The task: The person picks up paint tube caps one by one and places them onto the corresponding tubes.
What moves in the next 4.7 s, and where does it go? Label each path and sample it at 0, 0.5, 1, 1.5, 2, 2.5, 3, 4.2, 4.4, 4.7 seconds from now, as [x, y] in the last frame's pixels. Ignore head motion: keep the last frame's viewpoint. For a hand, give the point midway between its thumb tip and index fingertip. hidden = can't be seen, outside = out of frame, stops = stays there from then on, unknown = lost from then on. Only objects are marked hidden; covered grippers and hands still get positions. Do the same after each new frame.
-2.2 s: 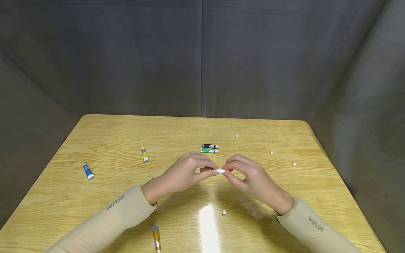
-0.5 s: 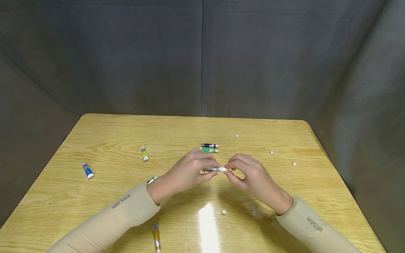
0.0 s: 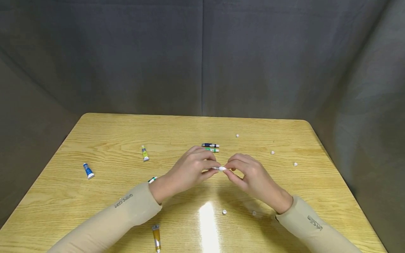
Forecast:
white paint tube: [216, 168] [216, 165] [213, 156] [213, 154] [212, 155] [212, 156] [213, 156] [210, 155] stops
small white cap: [224, 169] [225, 165] [222, 157] [220, 154] [218, 155] stops
small white cap: [225, 212] [225, 212] [225, 212] [225, 212] [225, 212] [225, 212] [225, 212] [227, 201] [229, 196] [231, 192]
left hand: [219, 167] [220, 164] [217, 156] [215, 154] [214, 156] [213, 156] [214, 156] [201, 149] [192, 147] [176, 146]
right hand: [224, 168] [225, 165] [228, 169] [230, 176] [226, 190] [224, 206] [224, 209] [226, 198] [229, 194] [232, 190]

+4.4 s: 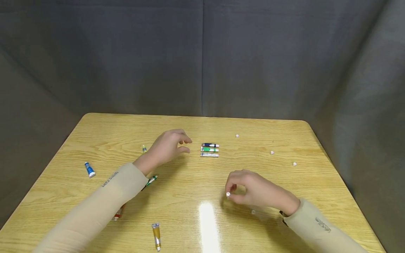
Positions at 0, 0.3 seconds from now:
left hand: [192, 147] [177, 146]

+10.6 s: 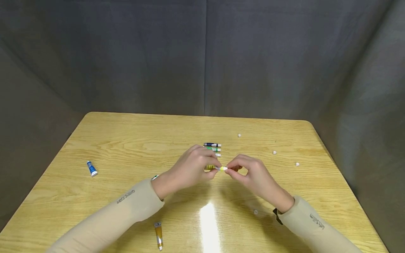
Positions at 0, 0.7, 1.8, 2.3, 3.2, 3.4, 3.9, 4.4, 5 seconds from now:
yellow paint tube: [215, 168] [212, 158] stops
small white cap: [226, 169] [219, 159] stops
small white cap: [256, 212] [256, 212] [256, 212] [255, 210] [254, 211] [254, 209] [255, 192] [253, 182] [252, 175]
left hand: [218, 166] [214, 157] [215, 160] [215, 161] [216, 160] [216, 160] [211, 154] [198, 152] [170, 160]
right hand: [226, 169] [241, 181] [251, 207] [249, 210] [249, 211] [248, 209] [250, 192] [248, 182] [248, 173]

